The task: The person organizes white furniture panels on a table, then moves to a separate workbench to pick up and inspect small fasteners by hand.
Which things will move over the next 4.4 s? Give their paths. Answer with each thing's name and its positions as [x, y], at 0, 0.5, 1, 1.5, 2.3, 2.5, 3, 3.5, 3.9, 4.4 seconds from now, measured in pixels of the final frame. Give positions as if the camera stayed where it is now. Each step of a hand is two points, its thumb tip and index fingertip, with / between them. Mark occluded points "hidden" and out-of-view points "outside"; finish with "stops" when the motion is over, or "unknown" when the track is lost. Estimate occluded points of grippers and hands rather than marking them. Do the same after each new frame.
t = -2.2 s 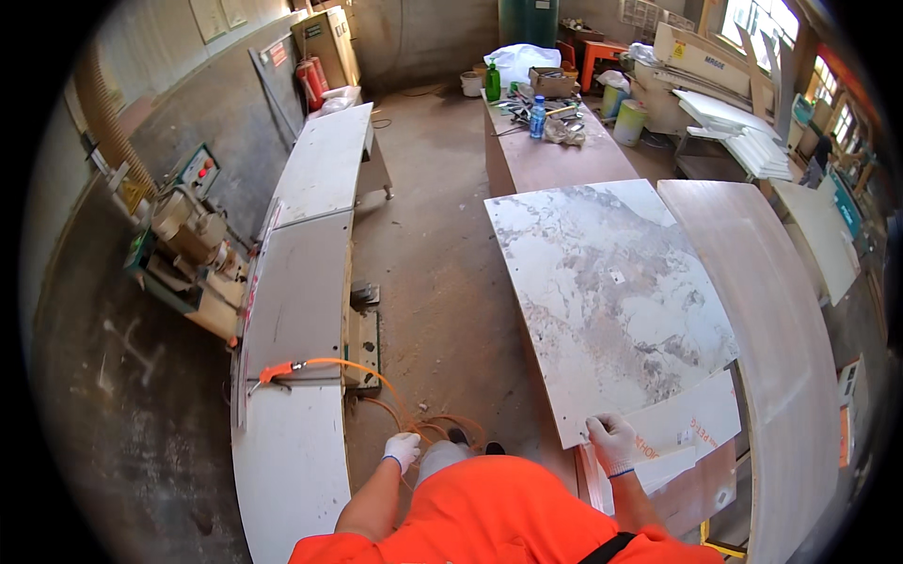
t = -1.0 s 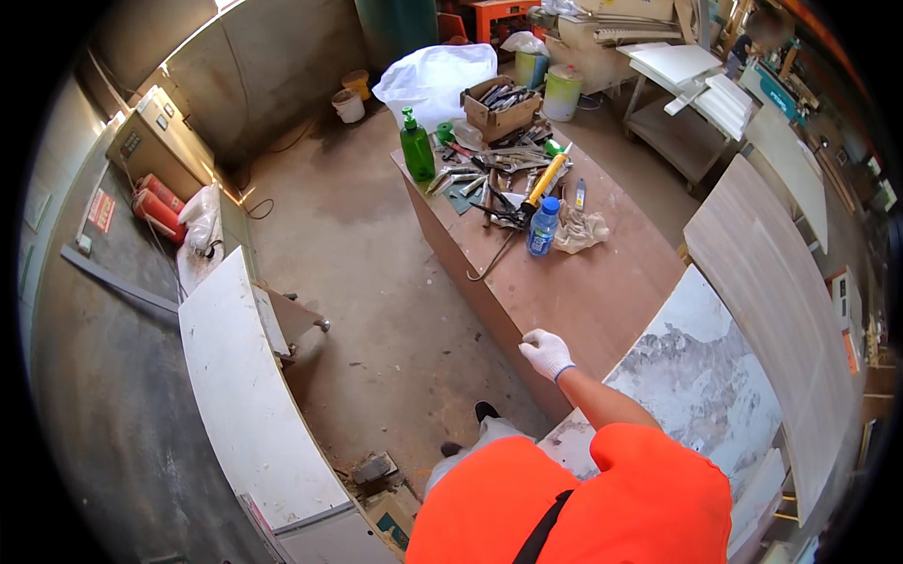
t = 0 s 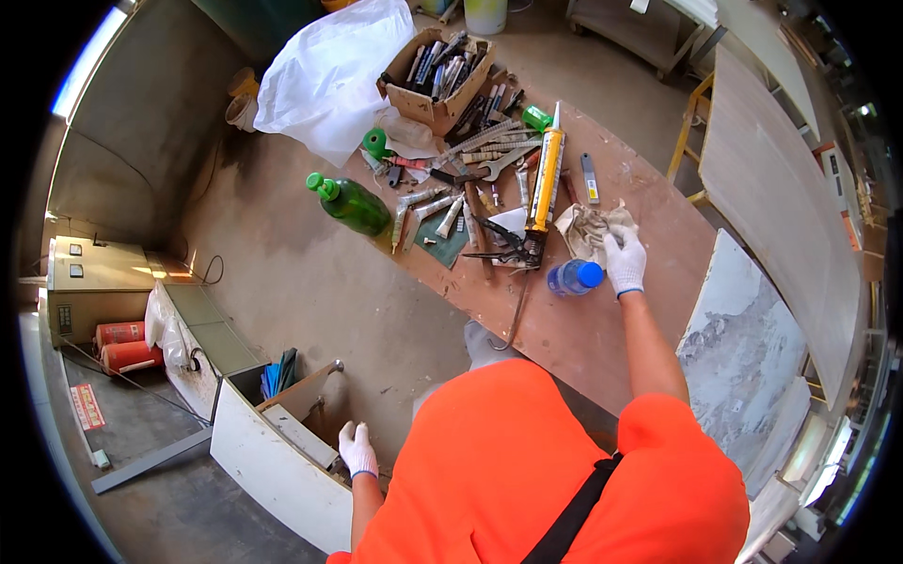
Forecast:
yellow caulking gun: [543, 186] [543, 186] [543, 186] [547, 188] [564, 193] [573, 194] stops
left hand: [362, 423]/[352, 420] [431, 278]/[427, 269] [457, 229]/[451, 223] [450, 234]/[449, 229] [454, 238]/[455, 226] [475, 225]/[475, 217] [558, 178]/[553, 172] [534, 184]/[541, 187] [559, 261]/[568, 251] [596, 242]/[591, 228]
right hand: [608, 235]/[612, 228] [586, 204]/[585, 199] [617, 308]/[619, 306] [521, 330]/[530, 333] [525, 324]/[518, 339] [524, 319]/[515, 335] [498, 326]/[507, 332] [500, 343]/[513, 342] [538, 447]/[547, 446] [545, 498]/[539, 495]

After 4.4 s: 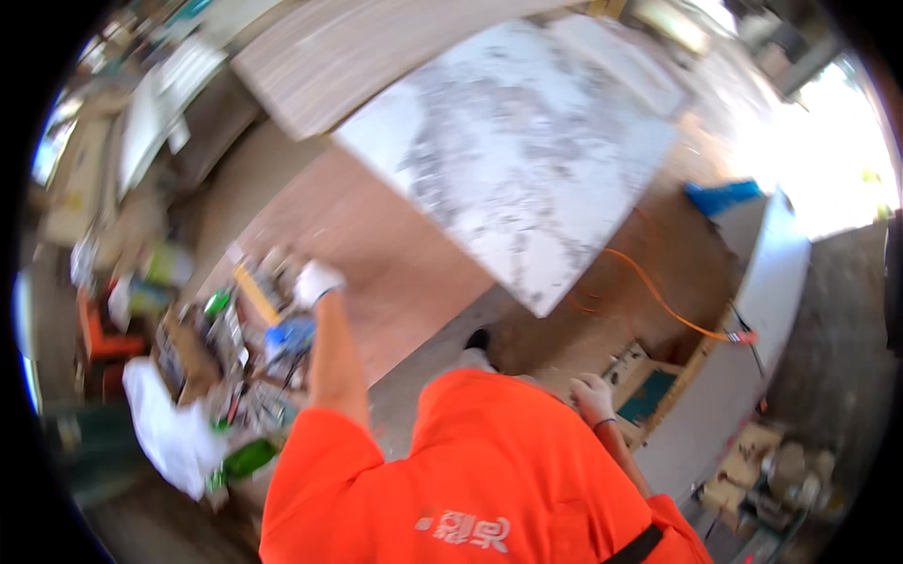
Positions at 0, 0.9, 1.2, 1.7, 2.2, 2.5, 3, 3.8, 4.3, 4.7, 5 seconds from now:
small white tube with nozzle: hidden [576, 124] [633, 84] [688, 52] [721, 50] [724, 47] hidden hidden hidden hidden hidden
left hand: [324, 276]/[314, 276] [581, 127]/[574, 131] [639, 88]/[634, 96] [691, 56]/[688, 61] [713, 47]/[713, 47] [719, 49]/[720, 50] [681, 26]/[680, 29] [600, 2]/outside [609, 7]/[608, 5] [602, 3]/[600, 2] [600, 2]/[598, 1]
right hand: [574, 382]/[571, 385] [716, 337]/[718, 348] [751, 355]/[749, 362] [750, 291]/[748, 301] [751, 134]/[750, 135] [725, 51]/[722, 53] [694, 23]/[693, 26] [676, 5]/[676, 10] [666, 4]/[666, 9] [687, 17]/[687, 22] [695, 24]/[696, 30]

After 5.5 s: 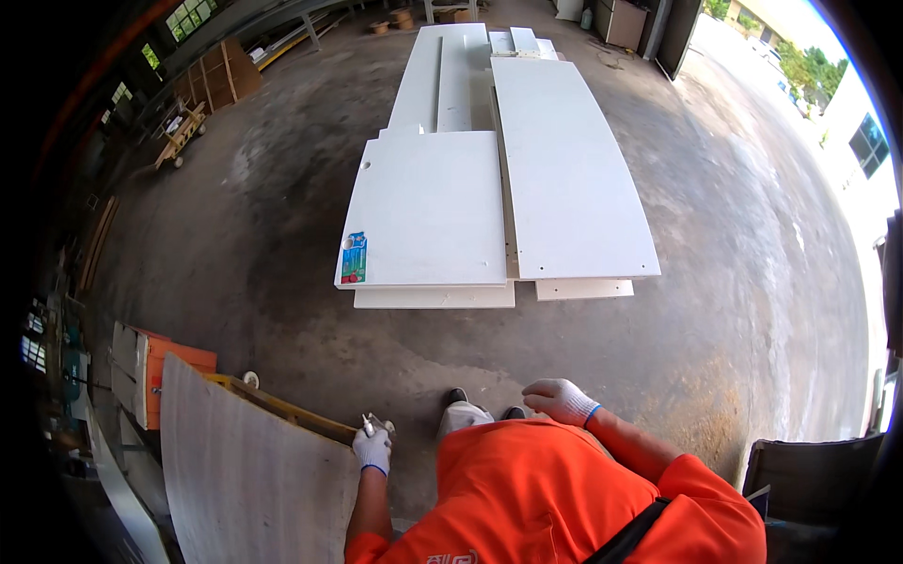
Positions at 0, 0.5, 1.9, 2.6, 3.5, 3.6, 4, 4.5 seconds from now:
small white tube with nozzle: [368, 426] [322, 332] [263, 154] [364, 86] [433, 52] [433, 51] [436, 54] [448, 82]
small metal blade: [316, 414] [275, 311] hidden [362, 43] [439, 18] [440, 18] [443, 21] [467, 53]
left hand: [384, 427]/[383, 430] [333, 333]/[333, 333] [258, 157]/[263, 162] [361, 85]/[360, 93] [430, 50]/[433, 56] [431, 49]/[434, 55] [434, 53]/[437, 57] [446, 79]/[445, 87]
right hand: [528, 401]/[526, 394] [340, 309]/[339, 313] [259, 146]/[260, 139] [367, 77]/[370, 80] [430, 55]/[435, 51] [430, 54]/[435, 48] [434, 51]/[439, 46] [461, 96]/[465, 98]

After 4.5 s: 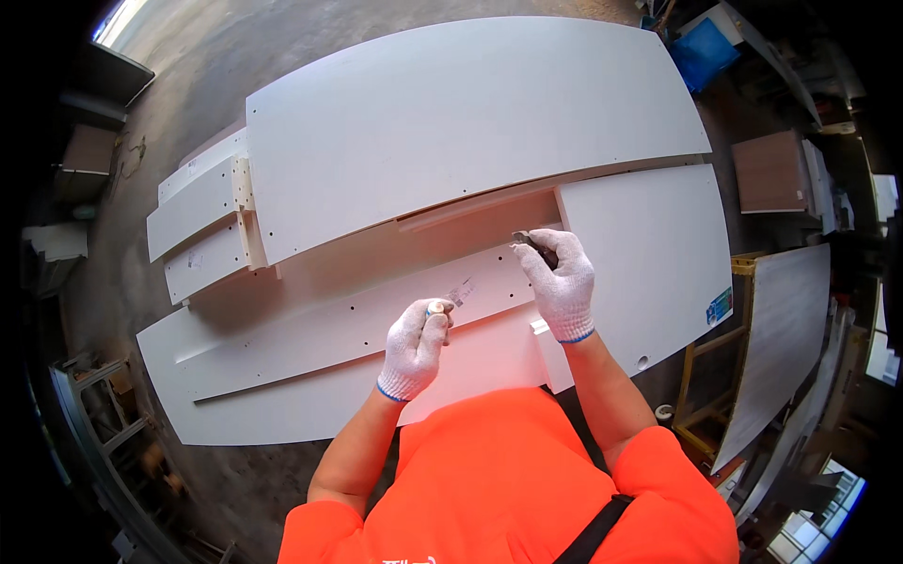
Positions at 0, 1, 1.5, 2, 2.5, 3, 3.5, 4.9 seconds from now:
small white tube with nozzle: [436, 309] [400, 306] stops
small metal blade: [523, 240] [518, 188] [517, 192] stops
left hand: [438, 313]/[447, 311] [401, 303]/[408, 308] stops
right hand: [525, 253]/[531, 241] [523, 194]/[524, 187] [522, 200]/[523, 192] [513, 205]/[513, 197] stops

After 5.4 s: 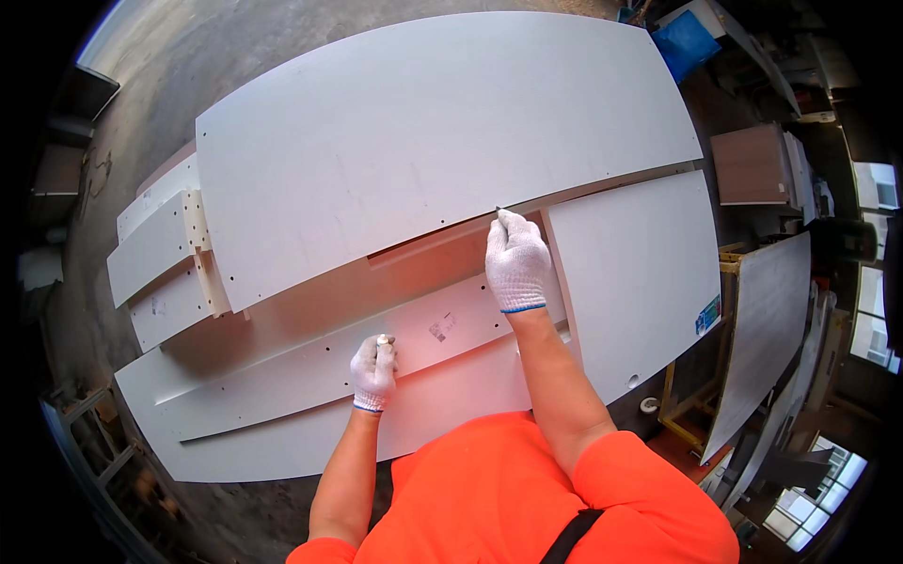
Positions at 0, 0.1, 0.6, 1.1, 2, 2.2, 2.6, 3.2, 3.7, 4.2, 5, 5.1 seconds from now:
small white tube with nozzle: [382, 340] [383, 338] [384, 339] [384, 340] [383, 339] [382, 340] [383, 339] [383, 339] [370, 332] [377, 378] [420, 481] [448, 481]
small metal blade: [499, 211] [481, 225] [500, 208] [465, 227] [500, 212] [474, 223] [489, 212] [467, 228] [439, 272] [416, 388] [479, 482] [490, 484]
left hand: [385, 342]/[391, 342] [384, 341]/[390, 341] [385, 341]/[393, 341] [385, 342]/[392, 342] [384, 342]/[390, 341] [383, 342]/[389, 341] [384, 341]/[390, 342] [383, 341]/[389, 341] [385, 334]/[384, 333] [411, 377]/[406, 390] [466, 487]/[471, 475] [481, 482]/[484, 476]
right hand: [498, 223]/[502, 214] [482, 232]/[485, 224] [505, 208]/[497, 225] [472, 227]/[467, 243] [502, 213]/[493, 227] [478, 222]/[472, 236] [492, 214]/[483, 227] [473, 226]/[466, 242] [439, 279]/[437, 298] [422, 395]/[426, 392] [514, 479]/[506, 495] [517, 490]/[511, 500]

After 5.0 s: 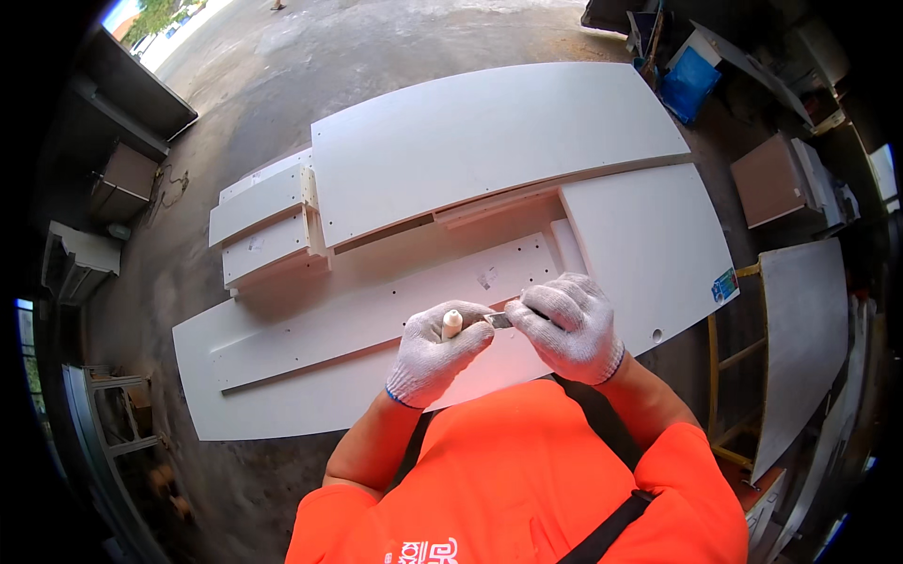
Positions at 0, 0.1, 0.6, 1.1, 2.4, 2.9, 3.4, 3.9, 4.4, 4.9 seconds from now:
small white tube with nozzle: [451, 324] [475, 331] [564, 400] hidden hidden [686, 542] [715, 513] [735, 436] [779, 367] [754, 371]
small metal blade: [499, 320] [509, 328] hidden hidden hidden outside [707, 529] [742, 442] hidden hidden
left hand: [489, 331]/[495, 328] [503, 336]/[506, 333] [574, 408]/[561, 393] [555, 418]/[529, 401] [626, 515]/[634, 501] [677, 552]/[672, 551] [710, 526]/[707, 525] [736, 439]/[736, 433] [782, 376]/[780, 372] [759, 371]/[756, 375]
right hand: [529, 322]/[519, 312] [534, 339]/[525, 326] [576, 404]/[588, 395] [557, 423]/[570, 414] [635, 519]/[633, 517] outside [703, 534]/[702, 531] [747, 442]/[745, 444] [789, 366]/[790, 360] [764, 354]/[762, 360]

